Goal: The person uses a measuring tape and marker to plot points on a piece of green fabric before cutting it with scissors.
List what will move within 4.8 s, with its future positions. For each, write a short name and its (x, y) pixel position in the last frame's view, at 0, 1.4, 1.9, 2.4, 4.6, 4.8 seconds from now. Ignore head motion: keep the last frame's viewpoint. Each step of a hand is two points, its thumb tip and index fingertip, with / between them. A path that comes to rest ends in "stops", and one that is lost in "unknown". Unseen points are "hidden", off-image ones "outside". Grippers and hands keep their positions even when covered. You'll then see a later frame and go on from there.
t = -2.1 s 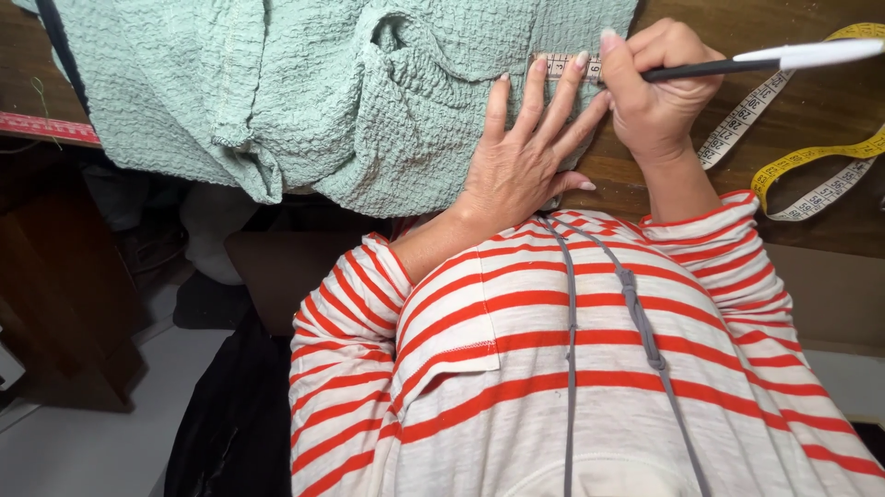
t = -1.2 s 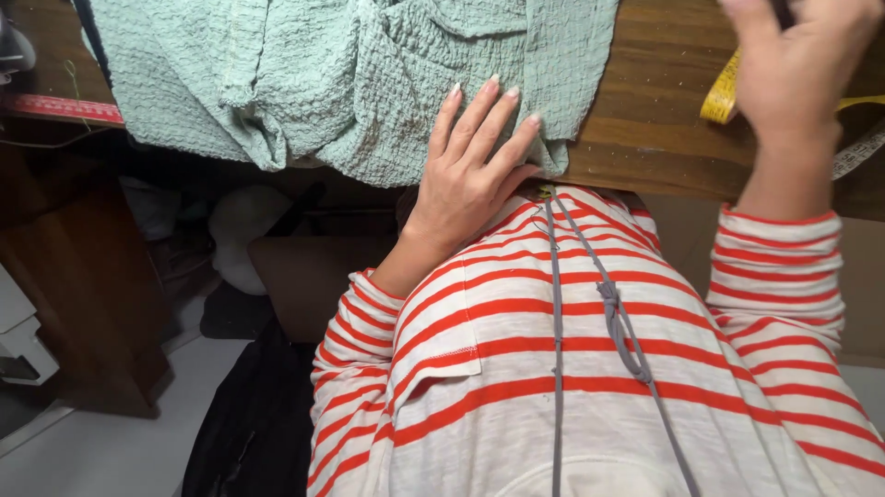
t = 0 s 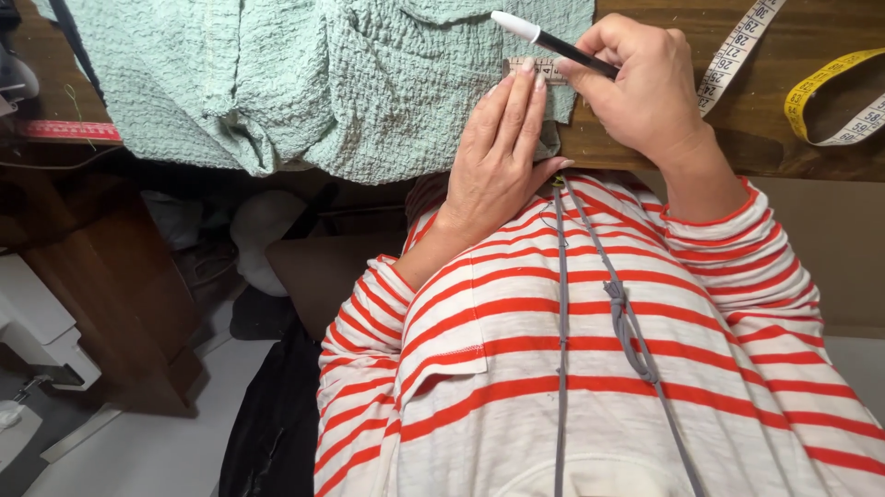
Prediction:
green crinkled fabric garment: (332, 76) (332, 76) (332, 76) (332, 76) (335, 60) (337, 53)
yellow and white measuring tape: (774, 83) (749, 73) (743, 73) (733, 75) outside outside
black marker with white cap: (560, 47) (634, 9) (637, 9) (627, 13) outside outside
left hand: (578, 152)/(542, 83) (569, 164)/(573, 77) (574, 166)/(572, 73) (574, 165)/(571, 74) (539, 114)/(547, 111) (548, 111)/(554, 112)
right hand: (560, 61)/(582, 64) outside/(595, 26) outside/(589, 35) outside/(594, 24) outside outside

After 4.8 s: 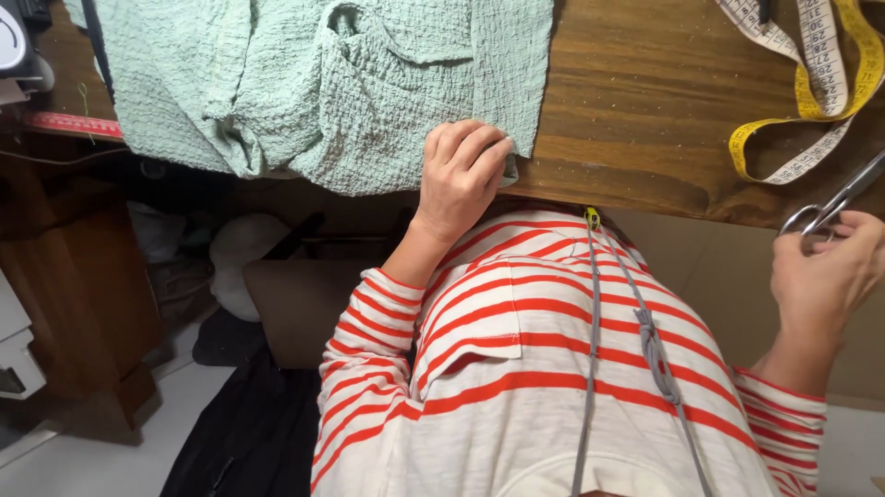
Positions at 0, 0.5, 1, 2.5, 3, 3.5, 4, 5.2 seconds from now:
green crinkled fabric garment: (329, 86) (311, 39) (302, 37) (302, 40) (300, 48) (298, 56) (298, 54) (289, 43)
metal scissors: (834, 207) (616, 272) (524, 198) (586, 227) (566, 239) (541, 229) (533, 178) (533, 158)
right hand: (803, 241)/(840, 222) (619, 325)/(587, 288) (513, 225)/(502, 213) (553, 250)/(559, 227) (561, 300)/(550, 252) (553, 275)/(525, 269) (512, 217)/(516, 215) (507, 191)/(516, 195)

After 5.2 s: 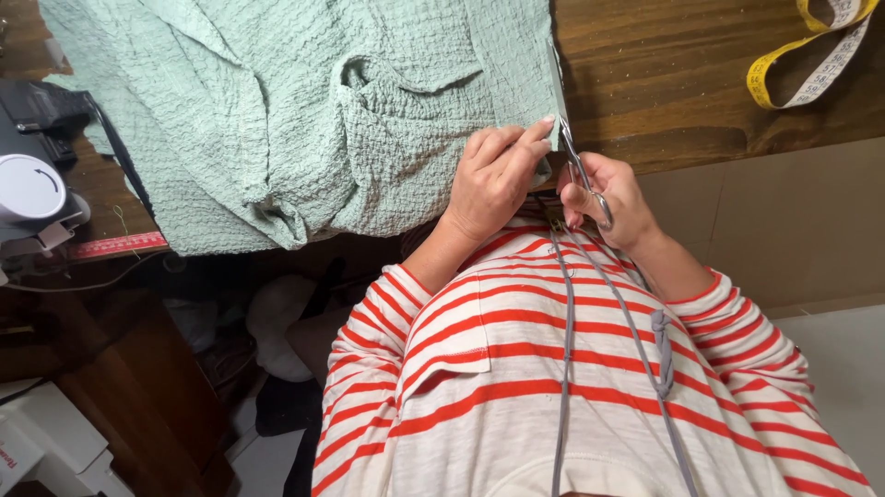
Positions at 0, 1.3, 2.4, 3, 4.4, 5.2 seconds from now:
green crinkled fabric garment: (325, 110) (315, 75) (324, 26) stops
metal scissors: (571, 149) (560, 106) (551, 101) (553, 75) outside outside
left hand: (538, 150)/(546, 146) (537, 149)/(540, 144) (525, 96)/(477, 4) (523, 92)/(470, 1) (526, 73)/outside outside
right hand: (555, 188)/(560, 188) (541, 145)/(554, 153) (524, 152)/(540, 152) (526, 132)/(544, 131) (522, 53)/(533, 58) (516, 44)/(538, 52)

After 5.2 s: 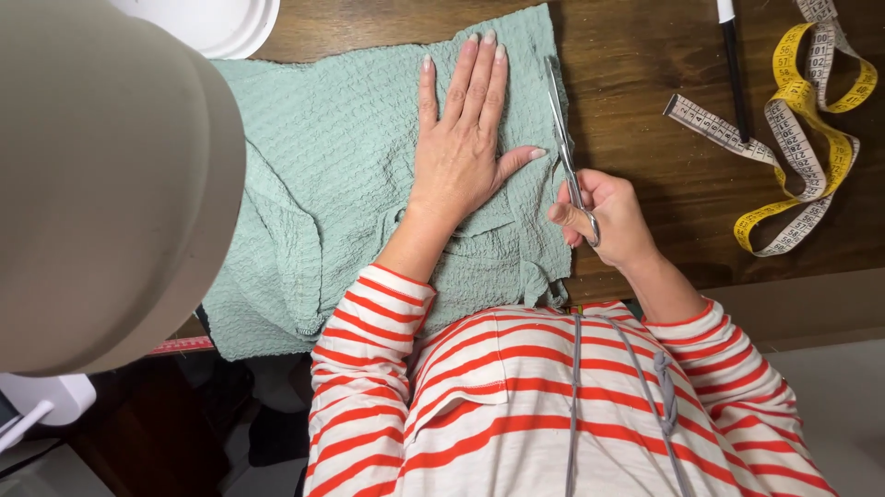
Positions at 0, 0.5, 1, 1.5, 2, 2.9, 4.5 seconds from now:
green crinkled fabric garment: (387, 186) (387, 186) (387, 186) (387, 186) (376, 235) (408, 236) (526, 243)
metal scissors: (566, 152) (561, 135) (559, 113) (575, 129) (641, 198) (727, 131) outside
left hand: (549, 152)/(502, 54) (549, 154)/(513, 56) (548, 154)/(508, 54) (552, 212)/(503, 109) (481, 278)/(472, 279) (219, 352)/(227, 338) (404, 412)/(369, 447)
right hand: (547, 206)/(564, 207) (540, 186)/(558, 188) (535, 167)/(560, 168) (562, 172)/(569, 170) (599, 239)/(625, 226) (631, 207)/(674, 182) (863, 182)/(861, 170)

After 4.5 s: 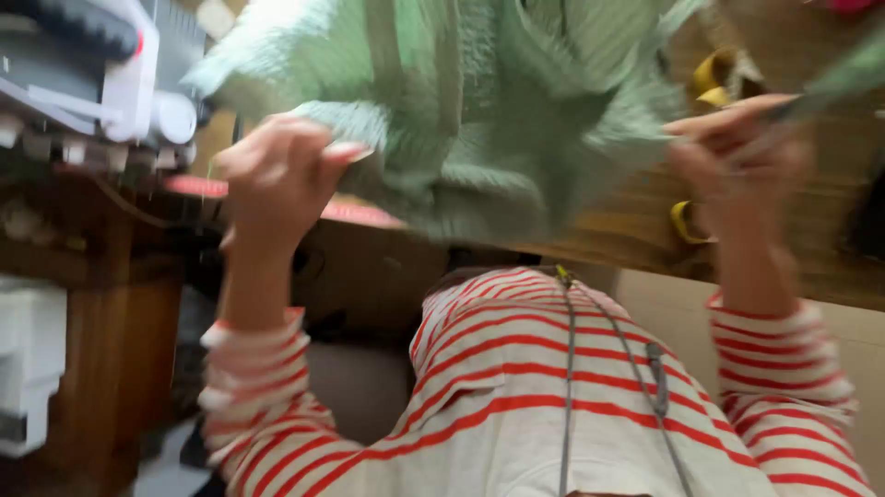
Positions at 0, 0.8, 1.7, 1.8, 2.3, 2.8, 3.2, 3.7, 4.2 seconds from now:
green crinkled fabric garment: (463, 110) (405, 113) (384, 57) (386, 67) (357, 61) (396, 63) (425, 64) (391, 27) (391, 27)
metal scissors: (767, 138) (543, 118) (576, 196) (584, 157) (494, 134) (673, 245) (600, 127) (524, 228) (516, 192)
left hand: (335, 138)/(303, 158) (422, 166)/(401, 69) (348, 15)/outside (327, 17)/outside (205, 69)/(219, 34) unknown
right hand: (727, 140)/(725, 130) (532, 148)/(556, 125) (506, 213)/(525, 203) (513, 176)/(530, 166) (447, 168)/(451, 156) (619, 259)/(638, 264) (560, 149)/(583, 138) (519, 250)/(511, 252) (496, 207)/(495, 213)

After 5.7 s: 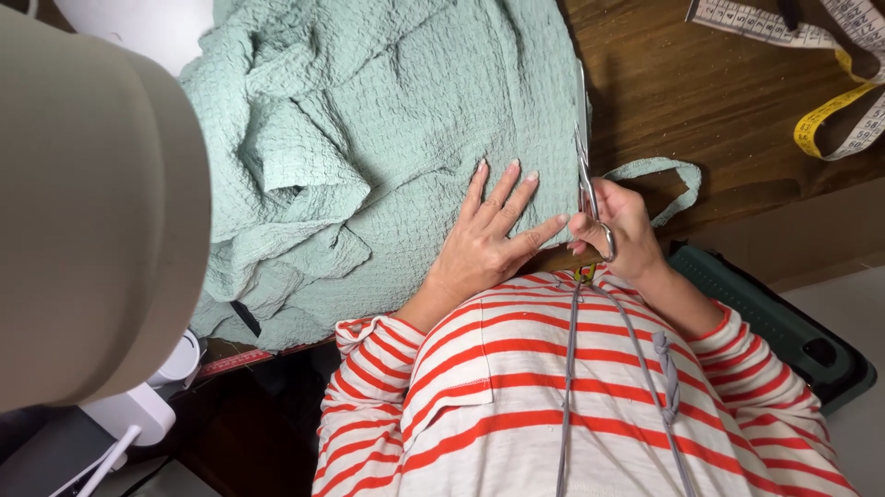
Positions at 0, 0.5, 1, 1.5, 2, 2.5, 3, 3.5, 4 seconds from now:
green crinkled fabric garment: (387, 159) (387, 159) (387, 159) (387, 159) (387, 159) (383, 194) (407, 182) (375, 218) (433, 178)
metal scissors: (588, 179) (589, 160) (592, 138) (590, 121) (593, 118) (604, 129) (616, 180) (651, 222) (640, 197)
left hand: (551, 240)/(568, 219) (552, 244)/(568, 224) (551, 251)/(570, 232) (549, 272)/(572, 250) (543, 284)/(567, 261) (523, 296)/(549, 260) (370, 37)/(335, 29) (256, 274)/(260, 261) (572, 17)/outside
right hand: (568, 220)/(574, 216) (565, 212)/(580, 213) (569, 191)/(586, 194) (570, 172)/(586, 175) (571, 170)/(588, 161) (582, 188)/(602, 181) (595, 235)/(621, 227) (648, 291)/(664, 260) (629, 247)/(640, 239)

